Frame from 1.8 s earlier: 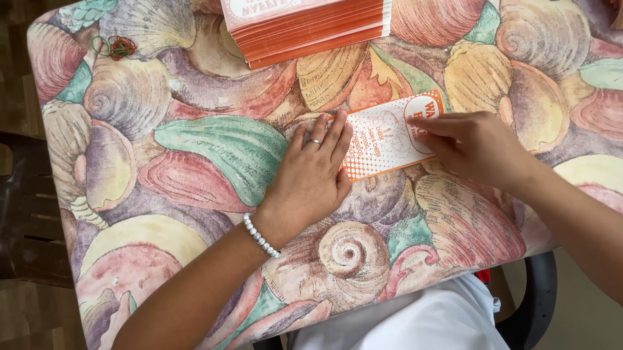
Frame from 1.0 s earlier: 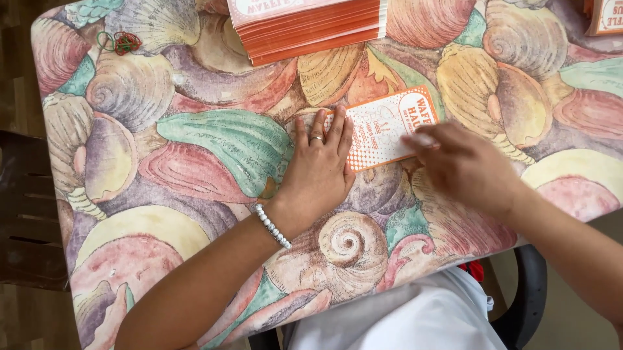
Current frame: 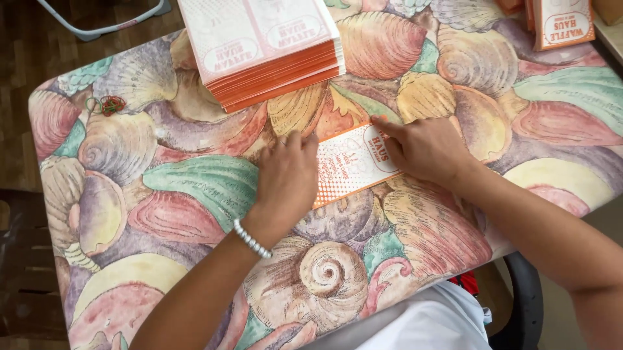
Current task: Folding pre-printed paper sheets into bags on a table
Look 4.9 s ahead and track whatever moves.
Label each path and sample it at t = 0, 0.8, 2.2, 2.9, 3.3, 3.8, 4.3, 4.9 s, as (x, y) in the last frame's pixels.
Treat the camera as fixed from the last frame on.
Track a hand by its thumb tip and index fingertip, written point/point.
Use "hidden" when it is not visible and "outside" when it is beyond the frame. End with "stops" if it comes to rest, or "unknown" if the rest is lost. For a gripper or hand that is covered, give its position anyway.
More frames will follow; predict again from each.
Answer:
folded orange and white paper bag: (349, 163) (307, 158) hidden hidden hidden hidden hidden hidden
bunch of white printed paper sheets: (259, 27) (259, 27) (243, 10) (248, 13) (252, 15) (251, 14) (249, 15) (234, 14)
left hand: (312, 169)/(315, 148) (263, 151)/(263, 150) (201, 58)/(192, 47) (203, 55)/(201, 53) (219, 75)/(210, 66) (207, 59)/(211, 61) (193, 46)/(176, 0) (173, 43)/(179, 43)
right hand: (393, 142)/(378, 125) (423, 91)/(418, 91) (231, 53)/(228, 61) (230, 58)/(222, 55) (232, 30)/(237, 35) (231, 58)/(230, 55) (227, 34)/outside outside

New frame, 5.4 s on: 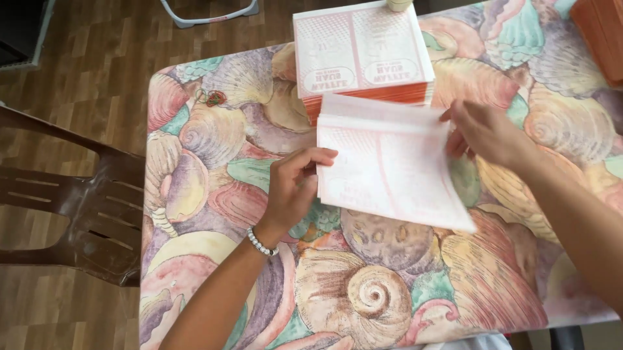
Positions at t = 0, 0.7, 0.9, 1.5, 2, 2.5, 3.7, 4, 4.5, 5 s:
bunch of white printed paper sheets: (389, 163) (379, 187) (371, 185) (407, 163) (413, 170) (413, 166) (414, 161) stops
left hand: (326, 168)/(334, 164) (336, 193)/(340, 164) (342, 205)/(347, 167) (350, 179)/(348, 164) (357, 178)/(349, 155) (352, 180)/(352, 165) (350, 173)/(351, 157) (353, 174)/(357, 167) (354, 176)/(355, 163) (353, 175)/(362, 167)
right hand: (453, 97)/(444, 129) (450, 170)/(467, 118) (446, 212)/(453, 123) (455, 185)/(463, 151) (457, 183)/(481, 132) (458, 179)/(473, 154) (455, 171)/(461, 169) (452, 176)/(458, 163) (450, 176)/(456, 163) (459, 194)/(537, 141)

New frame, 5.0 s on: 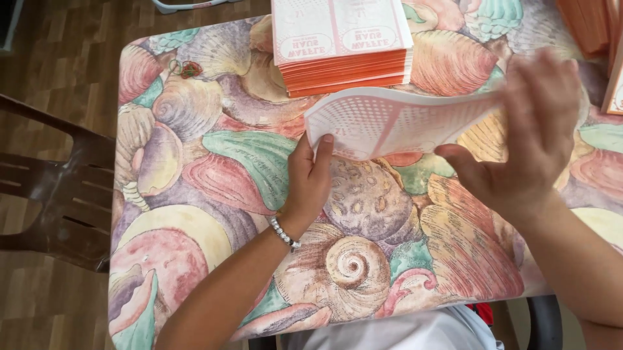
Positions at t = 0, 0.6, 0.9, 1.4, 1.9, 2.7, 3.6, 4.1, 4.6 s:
bunch of white printed paper sheets: (391, 122) (407, 200) (397, 217) (398, 213) (400, 217) (402, 211) (399, 214) stops
left hand: (329, 139)/(339, 133) (341, 214)/(345, 192) (322, 164)/(327, 159) (330, 171)/(336, 170) (330, 174)/(336, 170) (342, 176)/(334, 186) (320, 182)/(316, 196) (343, 194)/(352, 172) (337, 195)/(352, 170)
right hand: (431, 146)/(506, 76) (398, 153)/(405, 153) (376, 165)/(375, 163) (375, 168)/(370, 159) (398, 163)/(379, 164) (398, 182)/(373, 171) (396, 182)/(360, 171) (391, 180)/(387, 176) (423, 173)/(418, 169)

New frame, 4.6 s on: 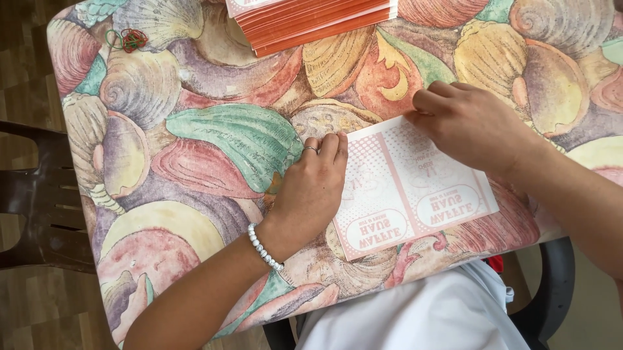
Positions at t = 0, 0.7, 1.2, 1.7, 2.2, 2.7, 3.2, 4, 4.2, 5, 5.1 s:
bunch of white printed paper sheets: (401, 179) (404, 181) (401, 183) (401, 178) (405, 172) (456, 159) (424, 94) (386, 137) (386, 124) (405, 166) (403, 182)
left hand: (327, 164)/(341, 134) (335, 166)/(346, 136) (352, 167)/(359, 137) (419, 148)/(401, 102) (418, 144)/(402, 103) (440, 121)/(402, 127) (360, 111)/(360, 120) (359, 119)/(359, 117) (359, 117)/(359, 120) (367, 156)/(365, 156) (338, 164)/(322, 133)
right hand: (423, 124)/(416, 120) (390, 141)/(386, 142) (418, 132)/(421, 134) (464, 107)/(450, 108) (514, 77)/(488, 74) (557, 17)/(542, 11) outside (327, 59)/(327, 36) (332, 43)/(337, 19) (327, 64)/(329, 70) (325, 89)/(319, 89)

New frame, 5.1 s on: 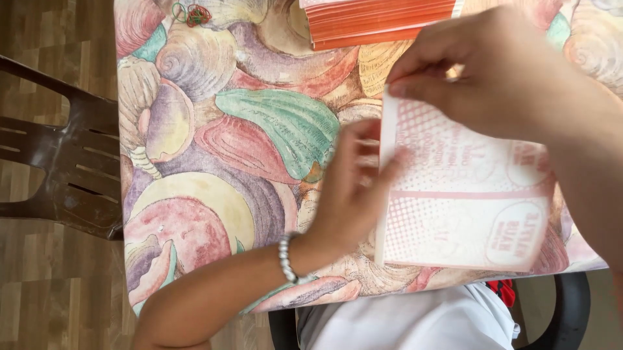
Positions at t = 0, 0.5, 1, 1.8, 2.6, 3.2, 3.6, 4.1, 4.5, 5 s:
bunch of white printed paper sheets: (465, 185) (428, 178) (429, 177) (432, 181) (433, 182) (432, 180) (432, 180) (431, 185) (434, 187) (438, 187)
left hand: (406, 157)/(387, 128) (360, 162)/(362, 126) (361, 163)/(361, 121) (365, 163)/(358, 122) (365, 164)/(358, 122) (365, 164)/(359, 120) (366, 163)/(361, 120) (364, 154)/(375, 113) (365, 164)/(386, 113) (365, 162)/(389, 119)
right hand: (400, 86)/(394, 86) (363, 120)/(361, 114) (364, 119)/(363, 114) (377, 132)/(380, 128) (381, 129)/(393, 132) (379, 128)/(388, 130) (378, 124)/(398, 134) (388, 131)/(391, 138) (404, 133)/(406, 130) (432, 130)/(433, 125)

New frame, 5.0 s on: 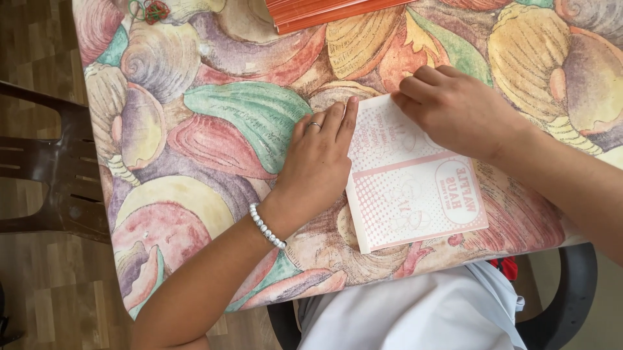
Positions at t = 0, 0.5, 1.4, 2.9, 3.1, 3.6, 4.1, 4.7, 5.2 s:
bunch of white printed paper sheets: (414, 165) (416, 160) (418, 158) (416, 158) (414, 158) (411, 161) (412, 162) (410, 161) (446, 60)
left hand: (336, 146)/(354, 98) (353, 131)/(363, 96) (353, 131)/(375, 97) (369, 120)/(395, 89) (368, 122)/(391, 91) (381, 120)/(393, 94) (385, 134)/(381, 95) (383, 138)/(371, 107) (367, 64)/(361, 47)
right hand: (405, 105)/(406, 99) (443, 88)/(429, 85) (443, 88)/(446, 90) (442, 93)/(430, 96) (460, 95)/(441, 86) (432, 91)/(402, 93) (450, 86)/(443, 92) (436, 90)/(449, 23) (477, 69)/(479, 48)

